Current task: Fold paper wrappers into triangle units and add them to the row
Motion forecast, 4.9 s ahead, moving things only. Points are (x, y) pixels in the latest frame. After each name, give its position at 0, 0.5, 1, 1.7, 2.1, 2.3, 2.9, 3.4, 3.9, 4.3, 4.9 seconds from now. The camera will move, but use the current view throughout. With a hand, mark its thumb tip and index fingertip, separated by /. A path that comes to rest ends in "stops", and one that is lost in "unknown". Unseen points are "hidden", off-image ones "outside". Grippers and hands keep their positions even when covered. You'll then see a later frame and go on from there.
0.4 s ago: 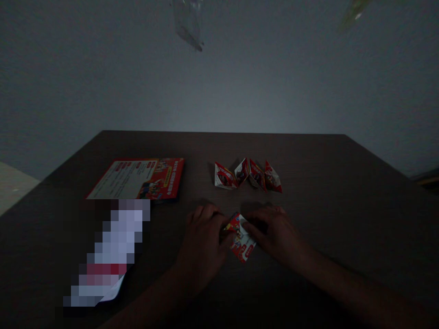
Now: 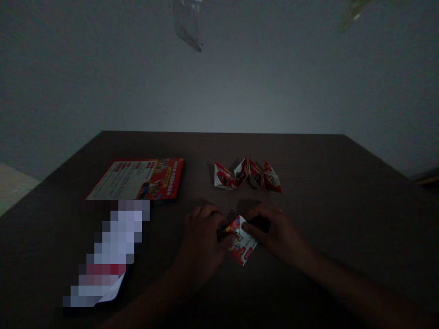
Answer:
left hand: (230, 235)/(229, 228) (244, 241)/(240, 243) (245, 244)/(241, 253) (242, 238)/(243, 242) (240, 237)/(237, 247) (240, 237)/(235, 247) (237, 236)/(232, 248) (237, 233)/(233, 245) stops
right hand: (245, 225)/(246, 224) (247, 232)/(248, 224) (247, 232)/(244, 238) (246, 240)/(242, 226) (247, 239)/(243, 225) (247, 239)/(245, 225) (248, 235)/(247, 222) (250, 232)/(248, 212) (252, 230)/(249, 214) (254, 227)/(250, 215) (250, 228)/(247, 212)

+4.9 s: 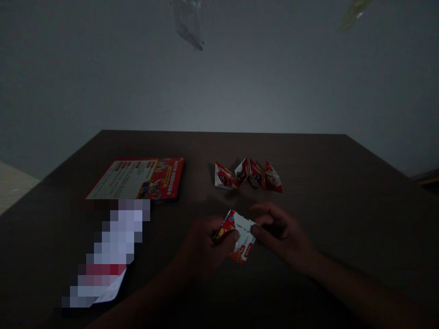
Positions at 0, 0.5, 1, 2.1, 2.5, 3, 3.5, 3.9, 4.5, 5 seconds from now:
red and white printed folded paper: (238, 235) (240, 235) (242, 232) (244, 232) (246, 230) (247, 229) (249, 228) (249, 227) (249, 225) (246, 225)
left hand: (237, 234)/(235, 242) (240, 235)/(238, 243) (238, 236)/(236, 243) (238, 235)/(235, 243) (237, 232)/(234, 240) (234, 229)/(233, 238) (230, 227)/(231, 234) (227, 226)/(229, 236) (225, 225)/(227, 234) (225, 222)/(225, 236)
right hand: (252, 229)/(249, 212) (250, 234)/(243, 223) (249, 231)/(245, 222) (250, 234)/(247, 226) (251, 231)/(249, 223) (253, 229)/(250, 223) (254, 228)/(253, 221) (253, 227)/(253, 220) (255, 226)/(252, 220) (258, 225)/(253, 227)

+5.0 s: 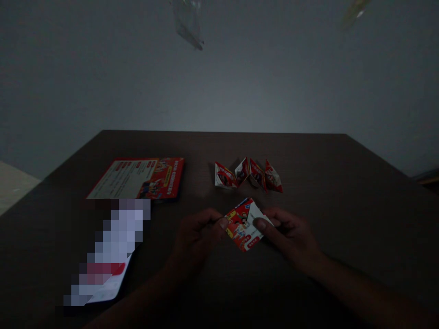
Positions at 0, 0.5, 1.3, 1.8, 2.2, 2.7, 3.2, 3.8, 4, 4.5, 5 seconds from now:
red and white printed folded paper: (246, 224) (245, 228) (245, 227) (245, 227) (243, 225) (242, 225) (244, 238) (243, 248) (243, 248) (248, 256) (250, 256)
left hand: (225, 221)/(225, 235) (229, 223)/(232, 233) (228, 222)/(230, 233) (229, 222)/(229, 236) (225, 220)/(227, 234) (227, 219)/(228, 233) (239, 230)/(237, 245) (239, 229)/(230, 255) (239, 231)/(228, 257) (243, 235)/(231, 260) (248, 243)/(237, 263)
right hand: (258, 224)/(252, 226) (254, 226)/(249, 230) (257, 222)/(253, 232) (258, 222)/(251, 231) (259, 219)/(250, 229) (259, 219)/(247, 221) (251, 229)/(249, 239) (250, 235)/(259, 250) (250, 236)/(257, 250) (251, 250)/(271, 264) (250, 254)/(268, 267)

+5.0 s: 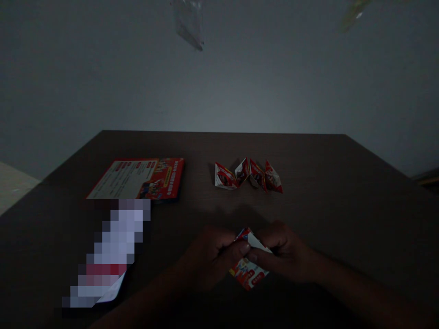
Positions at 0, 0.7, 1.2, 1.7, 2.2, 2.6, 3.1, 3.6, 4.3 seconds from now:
red and white printed folded paper: (249, 260) (250, 261) (244, 246) (240, 237) (239, 229) (241, 236) (234, 230) stops
left hand: (248, 247)/(236, 266) (246, 243)/(234, 265) (240, 239)/(234, 251) (237, 237)/(235, 241) (237, 236)/(237, 233) (238, 240)/(235, 243) (234, 230)/(231, 235) (235, 235)/(232, 234) (232, 232)/(233, 233)
right hand: (249, 258)/(267, 271) (250, 259)/(273, 270) (247, 241)/(253, 262) (248, 238)/(252, 252) (248, 242)/(243, 244) (252, 234)/(250, 233) (250, 235)/(249, 236) (249, 237)/(249, 238) (248, 242)/(243, 226)

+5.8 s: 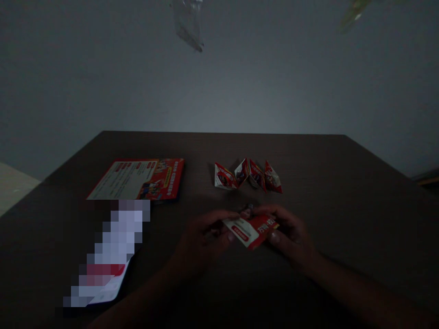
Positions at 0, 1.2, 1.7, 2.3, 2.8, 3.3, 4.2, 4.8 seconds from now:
red and white printed folded paper: (250, 228) (237, 233) (239, 232) (239, 229) (236, 219) (235, 220) (237, 221) (238, 223)
left hand: (233, 234)/(240, 218) (226, 223)/(231, 222) (229, 227)/(234, 223) (233, 239)/(244, 225) (236, 239)/(243, 232) (233, 233)/(237, 230) (230, 231)/(224, 232) (231, 228)/(227, 232)
right hand: (268, 233)/(255, 215) (241, 256)/(236, 223) (248, 238)/(236, 224) (247, 237)/(237, 223) (244, 240)/(236, 233) (245, 238)/(240, 237) (249, 228)/(250, 233) (249, 226)/(252, 231)

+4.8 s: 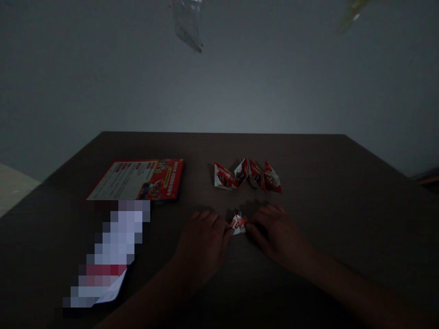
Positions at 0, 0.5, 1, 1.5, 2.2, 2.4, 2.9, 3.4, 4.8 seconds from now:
left hand: (230, 228)/(227, 233) (231, 230)/(228, 224) (229, 227)/(225, 232) (230, 231)/(226, 234) (230, 232)/(228, 235) (230, 232)/(228, 235) (231, 223)/(230, 229) (240, 234)/(242, 223) (236, 226)/(237, 227)
right hand: (249, 226)/(251, 231) (248, 225)/(247, 222) (247, 226)/(243, 216) (246, 228)/(246, 226) (246, 229)/(244, 224) (247, 228)/(246, 224) (246, 228)/(243, 214) (254, 224)/(254, 216) (252, 229)/(248, 225)

